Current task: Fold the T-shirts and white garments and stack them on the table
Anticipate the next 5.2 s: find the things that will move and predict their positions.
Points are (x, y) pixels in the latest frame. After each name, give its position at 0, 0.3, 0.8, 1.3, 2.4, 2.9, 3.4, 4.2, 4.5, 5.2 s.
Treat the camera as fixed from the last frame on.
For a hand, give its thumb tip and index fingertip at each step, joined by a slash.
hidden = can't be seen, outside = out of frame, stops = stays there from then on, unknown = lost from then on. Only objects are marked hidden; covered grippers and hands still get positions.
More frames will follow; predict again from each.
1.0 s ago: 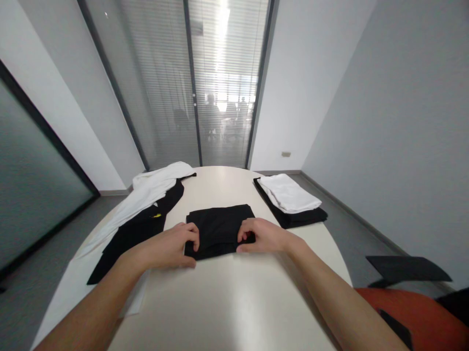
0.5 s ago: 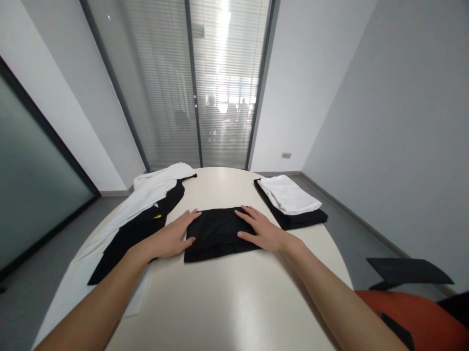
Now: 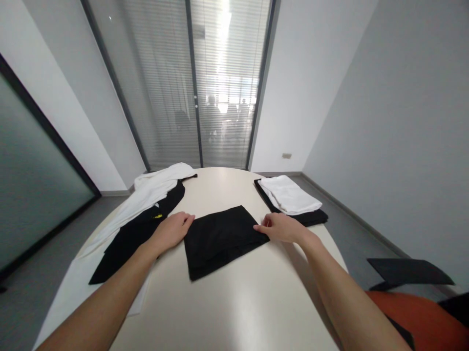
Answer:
folded black garment: (222, 240) (224, 256) (225, 246) (232, 245) (245, 227) (275, 187) (284, 187) (295, 187) (293, 189) (291, 192)
left hand: (196, 215)/(193, 224) (201, 238)/(180, 255) (210, 242)/(197, 248) (212, 231)/(202, 242) (198, 227)/(197, 218) (198, 227)/(197, 217) (198, 226)/(197, 217) (198, 227)/(197, 217) (198, 227)/(196, 217) (166, 210)/(156, 204)
right hand: (254, 225)/(266, 230) (251, 230)/(272, 249) (241, 228)/(259, 244) (239, 224)/(246, 227) (254, 210)/(245, 196) (279, 173)/(273, 159) unknown

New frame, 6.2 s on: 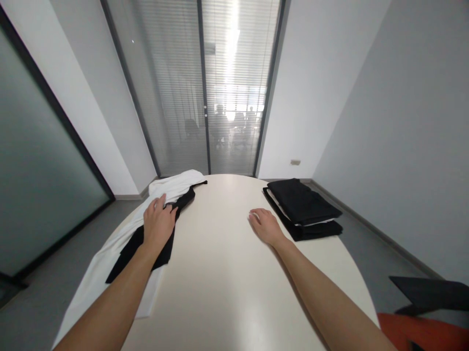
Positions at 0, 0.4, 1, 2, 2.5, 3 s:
black T-shirt with LIFE print: (145, 239) (160, 232) (192, 234) (220, 246) (230, 244) (231, 244)
loose white garment: (133, 223) (141, 220) (151, 222) (156, 225) (148, 223) (141, 220)
left hand: (175, 209)/(173, 209) (201, 222)/(204, 217) (202, 219)/(205, 214) (190, 210)/(184, 195) unknown
right hand: (251, 215)/(251, 213) (239, 222)/(236, 214) (222, 233)/(215, 230) (235, 248)/(230, 219) (247, 247)/(247, 236) (246, 247)/(243, 227)

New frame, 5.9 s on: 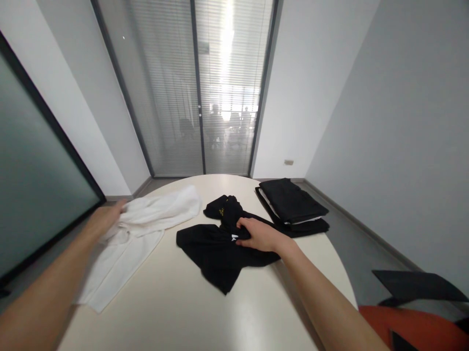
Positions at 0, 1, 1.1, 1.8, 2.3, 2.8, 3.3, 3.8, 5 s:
black T-shirt with LIFE print: (224, 244) (224, 244) (224, 244) (224, 244) (227, 246) (238, 266) (240, 270) (239, 272) (230, 272)
loose white garment: (136, 232) (148, 220) (149, 221) (130, 223) stops
left hand: (127, 197)/(124, 206) (162, 204)/(157, 206) (170, 208)/(154, 204) (158, 215)/(159, 203) (211, 236)/(214, 221) (219, 236)/(220, 236) (216, 221)/(216, 218) (222, 231)/(223, 217) unknown
right hand: (239, 244)/(238, 231) (238, 243)/(238, 231) (238, 243)/(237, 230) (238, 244)/(237, 231) (236, 223)/(234, 217) (243, 219)/(246, 208) (235, 221)/(231, 217) (228, 223)/(226, 213) (232, 214)/(232, 216)

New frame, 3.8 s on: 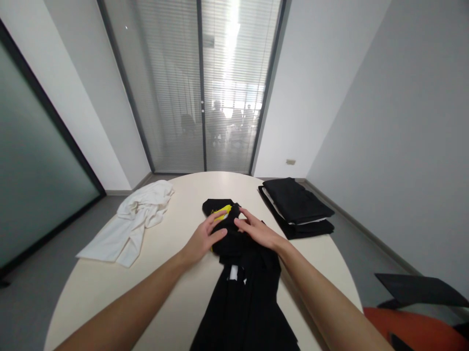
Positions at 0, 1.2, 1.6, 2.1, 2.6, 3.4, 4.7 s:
black T-shirt with LIFE print: (245, 273) (236, 273) (238, 273) (236, 274) (233, 274) (232, 273) (233, 267)
right hand: (234, 222)/(231, 212) (239, 213)/(238, 215) (252, 200)/(252, 207) (256, 199)/(256, 207) (250, 214)/(251, 213) (256, 225)/(259, 214) (245, 224)/(246, 208)

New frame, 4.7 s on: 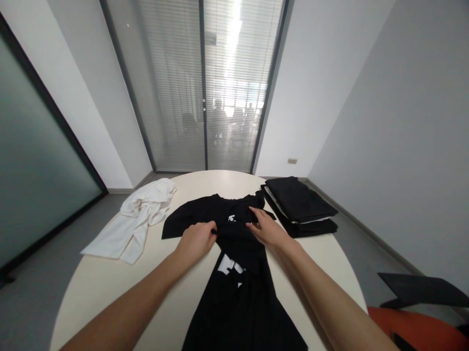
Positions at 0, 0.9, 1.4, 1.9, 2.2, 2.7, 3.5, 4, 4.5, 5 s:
black T-shirt with LIFE print: (236, 265) (228, 262) (212, 252) (214, 254) (210, 223) (218, 222) (225, 236) (225, 245) (228, 254) (230, 263)
left hand: (213, 234)/(214, 233) (207, 228)/(216, 205) (189, 207)/(186, 199) (209, 233)/(210, 224) (186, 215)/(186, 211) (212, 238)/(211, 225) (185, 201)/(191, 210) (196, 277)/(189, 274) (213, 242)/(215, 231) (211, 273)/(214, 268)
right hand: (248, 223)/(249, 207) (263, 214)/(258, 213) (262, 213)/(258, 207) (250, 220)/(248, 221) (266, 207)/(264, 207) (245, 224)/(240, 221) (257, 214)/(253, 212) (250, 242)/(247, 235) (247, 236)/(246, 223) (258, 261)/(247, 224)

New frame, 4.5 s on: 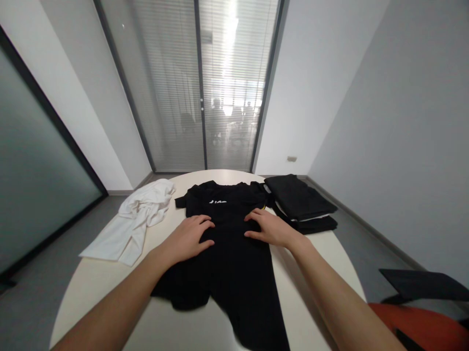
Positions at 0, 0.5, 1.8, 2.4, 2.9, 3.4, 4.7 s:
black T-shirt with LIFE print: (227, 253) (229, 263) hidden (231, 266) stops
left hand: (212, 242)/(214, 230) (210, 273)/(213, 267) unknown
right hand: (246, 235)/(245, 222) (257, 260)/(246, 222) (249, 235)/(248, 217) (248, 233)/(246, 219) (248, 233)/(246, 219) (248, 233)/(246, 219) (249, 208)/(253, 195)

